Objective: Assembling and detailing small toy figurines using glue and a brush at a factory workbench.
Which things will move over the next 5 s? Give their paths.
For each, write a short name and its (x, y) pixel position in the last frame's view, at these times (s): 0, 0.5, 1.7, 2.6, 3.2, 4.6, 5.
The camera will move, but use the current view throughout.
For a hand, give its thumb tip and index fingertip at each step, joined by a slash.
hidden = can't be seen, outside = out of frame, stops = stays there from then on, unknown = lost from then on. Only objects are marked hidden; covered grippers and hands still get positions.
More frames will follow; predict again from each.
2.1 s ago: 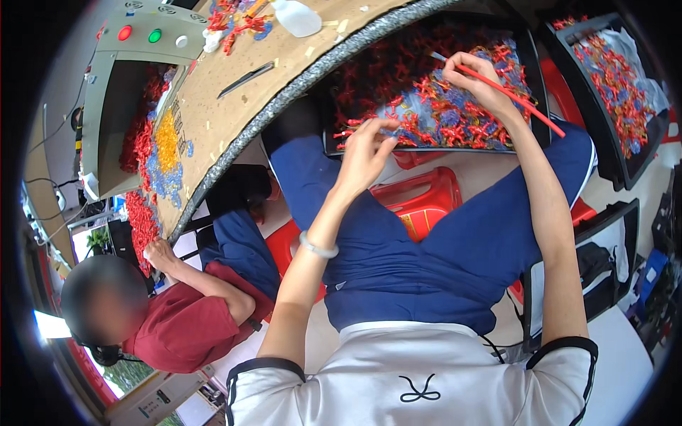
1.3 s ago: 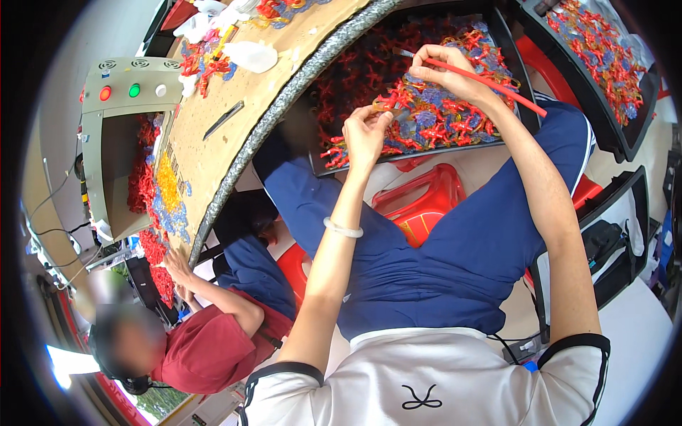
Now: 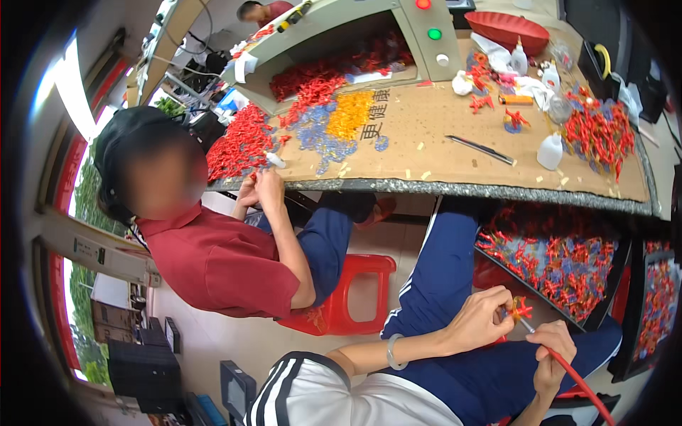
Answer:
long red-handled paintbrush: (565, 365) (602, 365) (599, 306) (620, 367) (626, 364) (605, 340) (604, 337)
red toy figurine with yellow trim and blue base: (517, 310) (536, 313) (539, 253) (570, 276) (567, 288) (560, 308) (562, 301)
left hand: (508, 316)/(507, 309) (527, 318)/(524, 306) (532, 264)/(531, 253) (566, 281)/(569, 274) (560, 291)/(565, 287) (552, 306)/(559, 312) (553, 303)/(562, 300)
right hand: (536, 347)/(534, 339) (568, 351)/(559, 341) (572, 288)/(569, 271) (608, 323)/(605, 310) (602, 321)/(599, 316) (577, 292)/(595, 309) (581, 287)/(597, 303)

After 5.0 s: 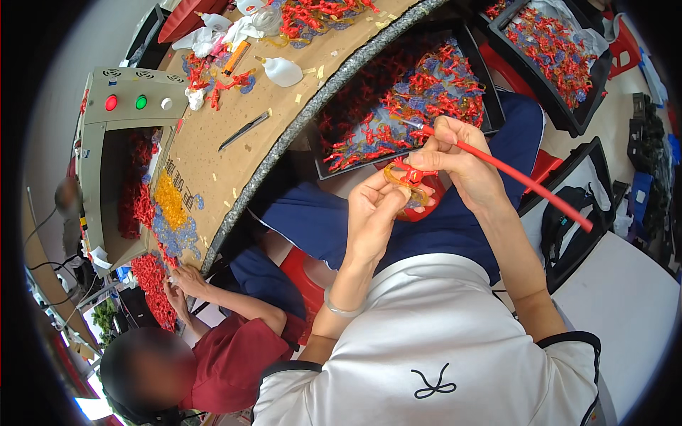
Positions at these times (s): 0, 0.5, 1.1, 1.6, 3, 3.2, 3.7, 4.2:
long red-handled paintbrush: (498, 164) (380, 28) (282, 59) (305, 66) stops
red toy figurine with yellow trim and blue base: (410, 180) (324, 186) (304, 190) (314, 179) (355, 169) stops
small white glue bottle: (282, 71) (282, 71) (282, 71) (337, 95) (424, 187) stops
left hand: (405, 188)/(416, 173) (324, 194)/(319, 160) (306, 200)/(296, 177) (322, 191)/(306, 168) (355, 182)/(350, 151) stops
right hand: (415, 154)/(454, 146) (417, 80)/(442, 87) (311, 69)/(289, 43) (326, 108)/(330, 72) (413, 198)/(420, 164) stops

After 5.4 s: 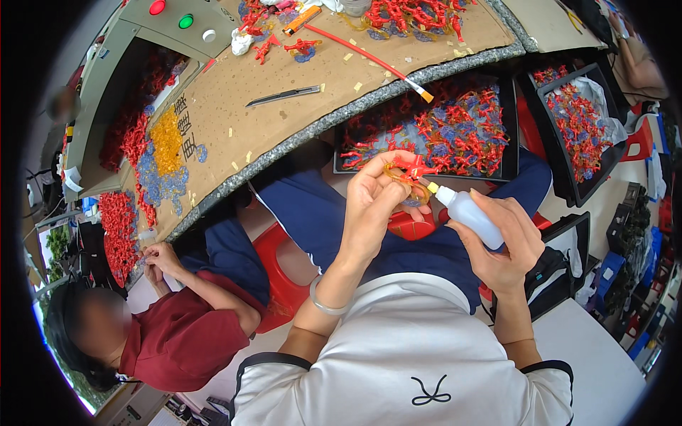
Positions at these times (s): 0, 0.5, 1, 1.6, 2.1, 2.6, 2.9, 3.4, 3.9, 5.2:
red toy figurine with yellow trim and blue base: (412, 176) (412, 176) (412, 175) (370, 172) (372, 185) (436, 184) (433, 183) stops
small white glue bottle: (472, 216) (472, 217) (473, 215) (387, 85) (336, 63) stops
left hand: (402, 184)/(414, 159) (402, 186)/(414, 159) (403, 184)/(413, 157) (363, 186)/(356, 142) (361, 196)/(346, 158) (430, 193)/(430, 178) (431, 193)/(432, 190) (428, 186)/(426, 187) (430, 187)/(427, 191) (429, 195)/(423, 187)
right hand: (453, 222)/(477, 191) (453, 223)/(478, 192) (457, 221)/(479, 191) (375, 94)/(382, 71) (382, 102)/(383, 89) (449, 175)/(447, 176) (445, 180)/(445, 175) (442, 175)/(444, 169) (450, 171)/(449, 168) (452, 174)/(447, 168)

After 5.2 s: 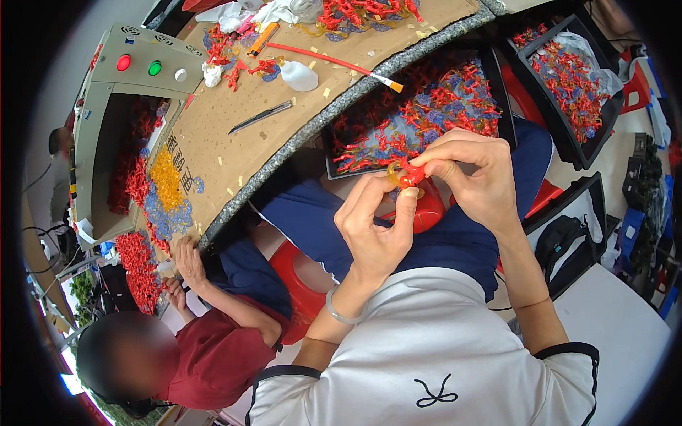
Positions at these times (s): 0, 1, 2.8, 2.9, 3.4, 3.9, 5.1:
left hand: (411, 188)/(403, 181) (408, 185)/(408, 186) (407, 181)/(403, 182) (405, 181)/(403, 181) (404, 182)/(402, 182) (403, 184)/(405, 184) (375, 168)/(391, 164)

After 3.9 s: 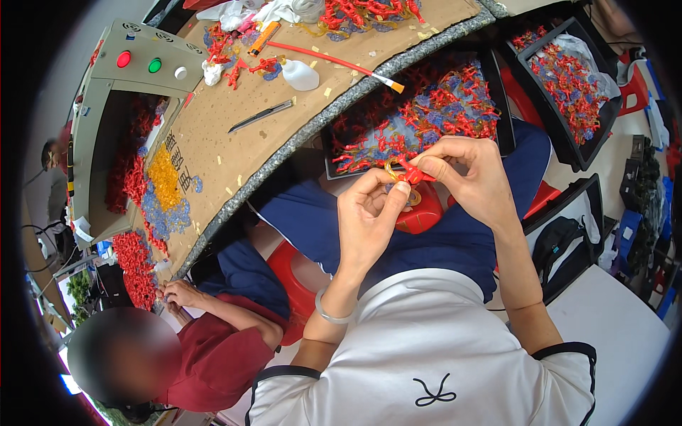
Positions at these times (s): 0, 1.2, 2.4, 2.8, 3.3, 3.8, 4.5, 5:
red toy figurine with yellow trim and blue base: (409, 176) (409, 171) (425, 180) (425, 180) (422, 180) (417, 180) (313, 189) (299, 203)
left hand: (405, 184)/(407, 184) (377, 168)/(393, 164) (388, 178)/(412, 187) (420, 193)/(417, 190) (426, 203)/(402, 198) (427, 204)/(402, 195) (317, 200)/(306, 207) (315, 212)/(299, 211)
right hand: (421, 162)/(421, 161) (421, 156)/(420, 162) (426, 150)/(440, 176) (427, 148)/(444, 175) (424, 148)/(441, 173) (419, 150)/(435, 172) (300, 121)/(293, 112) (273, 121)/(273, 111)

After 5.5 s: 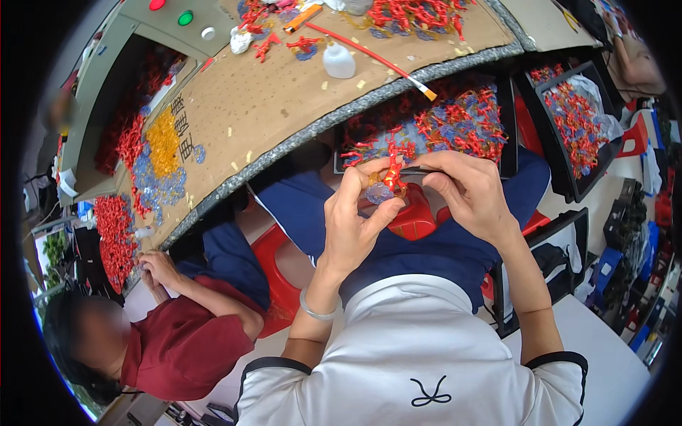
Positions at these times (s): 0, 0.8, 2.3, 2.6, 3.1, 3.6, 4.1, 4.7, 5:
red toy figurine with yellow trim and blue base: (390, 177) (406, 183) (410, 180) (411, 180) (414, 183) stops
left hand: (407, 200)/(378, 185) (421, 217)/(401, 176) (425, 213)/(405, 172) (426, 214)/(405, 172) (427, 217)/(412, 174) (429, 218)/(414, 175) (431, 219)/(413, 175) (435, 218)/(411, 182) (434, 220)/(416, 180)
right hand: (434, 171)/(431, 162) (419, 183)/(438, 183) (424, 176)/(435, 184) (424, 176)/(437, 185) (428, 179)/(435, 189) (429, 185)/(435, 190) (428, 185)/(441, 192) stops

